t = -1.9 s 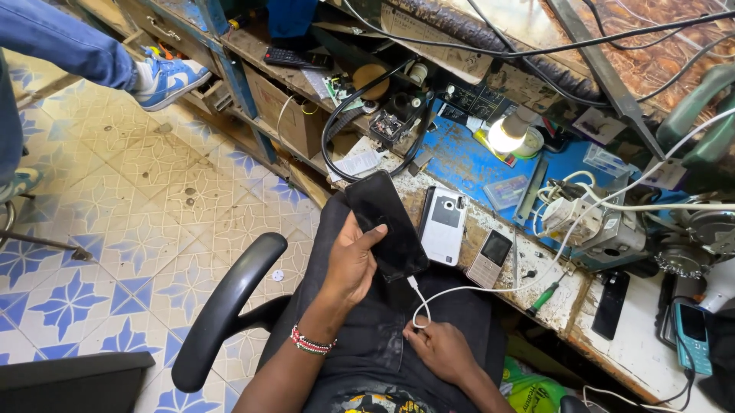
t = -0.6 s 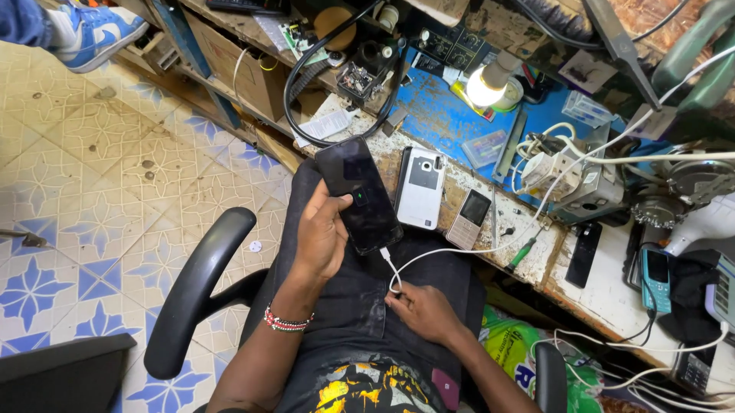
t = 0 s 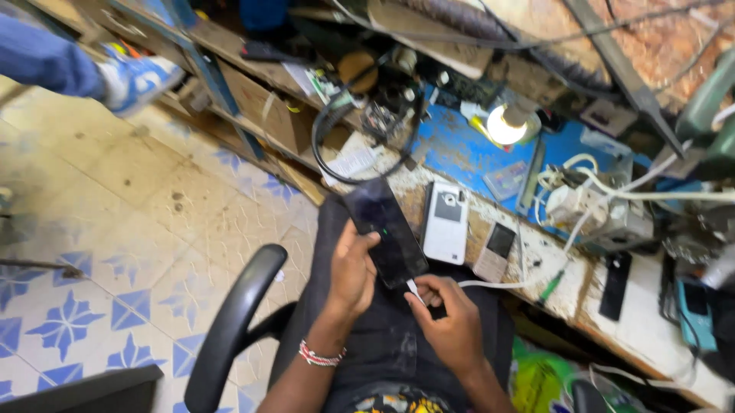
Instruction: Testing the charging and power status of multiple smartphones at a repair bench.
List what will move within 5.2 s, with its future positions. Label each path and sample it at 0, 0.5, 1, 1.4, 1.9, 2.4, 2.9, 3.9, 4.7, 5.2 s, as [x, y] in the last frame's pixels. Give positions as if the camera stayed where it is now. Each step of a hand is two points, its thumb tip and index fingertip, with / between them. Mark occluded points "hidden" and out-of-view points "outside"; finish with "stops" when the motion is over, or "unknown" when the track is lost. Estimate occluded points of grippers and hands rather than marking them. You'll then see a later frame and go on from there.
black smartphone: [386, 233] [383, 233] [396, 240] [399, 239] [394, 237] [400, 240] [386, 235] [383, 245] [405, 257] [404, 254]
white charging cable: [500, 285] [499, 292] [513, 296] [516, 292] stops
white phone back cover: [447, 223] [447, 223] [447, 223] [447, 223] [447, 223] [447, 223] [447, 223] [444, 220] [418, 247] [415, 260]
left hand: [378, 235]/[375, 209] [373, 234]/[373, 209] [388, 241]/[386, 218] [388, 240]/[387, 219] [383, 238]/[382, 215] [385, 241]/[388, 218] [372, 235]/[373, 220] [386, 226]/[383, 221] [421, 247]/[418, 241] [413, 236]/[414, 230]
right hand: [412, 294]/[417, 283] [408, 284]/[415, 280] [422, 291]/[424, 291] [425, 293]/[425, 291] [419, 288]/[425, 283] [426, 293]/[427, 290] [408, 297]/[412, 292] [454, 237]/[465, 226] [423, 278]/[427, 244] [399, 294]/[415, 249]

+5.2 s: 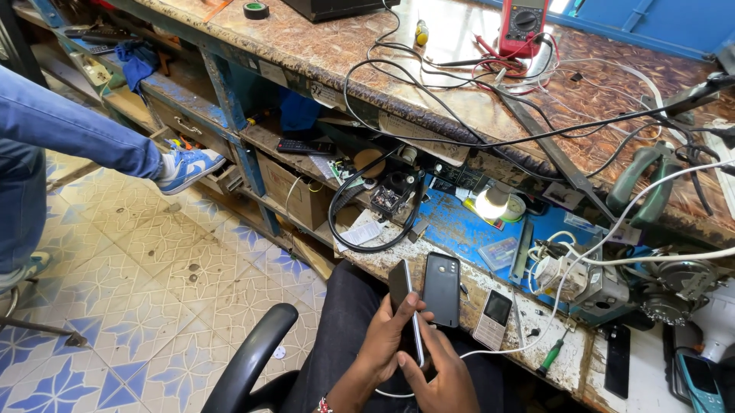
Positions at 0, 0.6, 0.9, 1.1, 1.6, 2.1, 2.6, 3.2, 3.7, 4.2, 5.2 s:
black smartphone: [407, 312] [410, 322] [399, 332] [400, 333] [404, 334] [461, 311] [442, 285] [444, 289] [398, 330] [402, 332] [371, 305]
white charging cable: [514, 350] [514, 350] [514, 350] [514, 350] [514, 350] [514, 350] [514, 350] [514, 350] [514, 350] [514, 350] [499, 351]
dark phone case: [442, 289] [442, 289] [442, 289] [442, 289] [442, 289] [442, 289] [432, 249] [461, 269] hidden hidden hidden
left hand: [413, 294]/[415, 292] [379, 281]/[399, 280] [387, 281]/[398, 273] [386, 282]/[398, 275] [385, 278]/[405, 276] [400, 294]/[400, 288] [428, 305]/[422, 301] [439, 324]/[448, 310] [381, 277]/[397, 268] [390, 287]/[397, 275] [352, 285]/[386, 282]
right hand: [401, 349]/[416, 309] [431, 339]/[417, 329] [424, 344]/[410, 337] [420, 346]/[406, 350] [424, 343]/[406, 352] [480, 325]/[466, 320] [460, 292]/[458, 285] [463, 323]/[457, 303] [424, 358]/[412, 356] [404, 374]/[391, 392] [408, 372]/[400, 370]

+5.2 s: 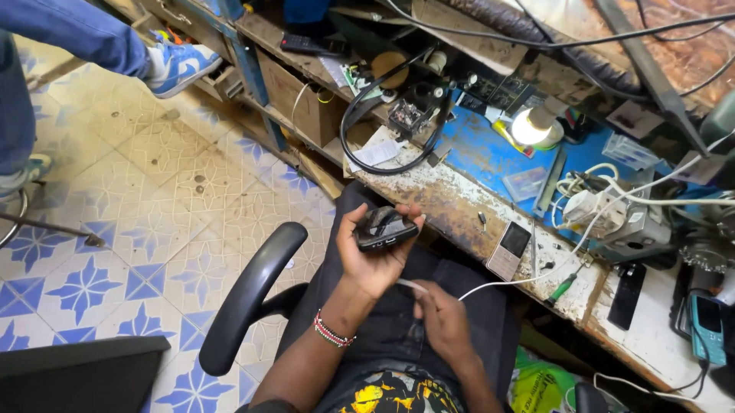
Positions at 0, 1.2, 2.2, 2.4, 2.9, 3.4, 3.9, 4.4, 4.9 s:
black smartphone: [385, 229] [396, 236] [385, 230] [384, 231] [382, 232] [383, 235] [395, 239] [397, 241] [359, 217]
white charging cable: [511, 282] [496, 259] [509, 268] [508, 269] [503, 267] [504, 272] [503, 264] [506, 269] [495, 261]
left hand: [365, 207]/[403, 207] [386, 217]/[410, 215] [387, 223]/[403, 205] [387, 224]/[405, 204] [389, 229]/[403, 206] [392, 233]/[405, 209] [349, 211]/[434, 203] [345, 213]/[431, 211] [305, 199]/[392, 182]
right hand: [417, 295]/[408, 293] [437, 289]/[423, 290] [437, 296]/[428, 301] [437, 296]/[426, 301] [434, 300]/[423, 299] [431, 303]/[422, 300] [415, 305]/[411, 321] [423, 302]/[420, 323] [460, 299]/[447, 312]

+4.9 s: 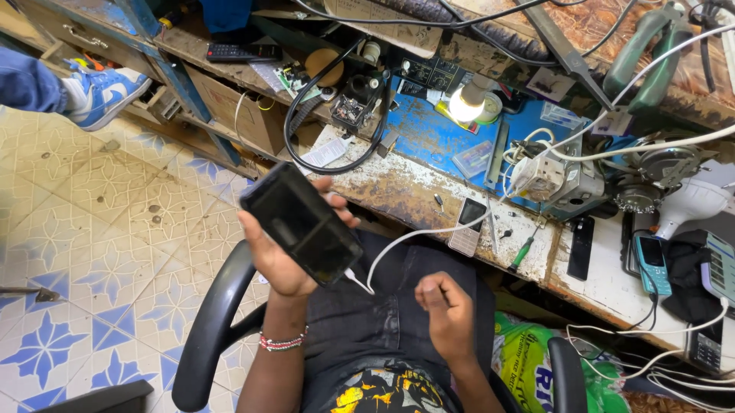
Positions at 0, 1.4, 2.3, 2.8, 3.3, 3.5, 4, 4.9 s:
black smartphone: [301, 223] [334, 240] [334, 238] [348, 235] [374, 237] [382, 238] [408, 189] [410, 194]
left hand: [240, 215]/[328, 181] [280, 209]/[373, 205] [283, 208]/[374, 203] [308, 195]/[378, 203] [351, 203]/[377, 211] [361, 206]/[384, 213] [386, 219]/[389, 217] [387, 224]/[391, 227]
right hand: [422, 282]/[413, 297] [383, 293]/[379, 304] [383, 291]/[378, 303] [386, 291]/[379, 293] [414, 275]/[399, 271] [407, 267]/[394, 260] [420, 217]/[413, 221] [429, 256]/[418, 264]

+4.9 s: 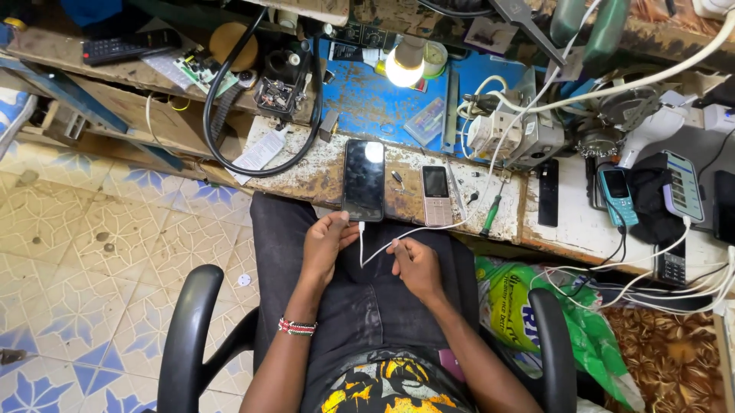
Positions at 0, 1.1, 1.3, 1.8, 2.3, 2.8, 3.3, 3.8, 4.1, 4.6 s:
black smartphone: [364, 180] [363, 214] stops
left hand: [345, 218]/[352, 219] [347, 243]/[365, 231] [348, 238]/[365, 231] stops

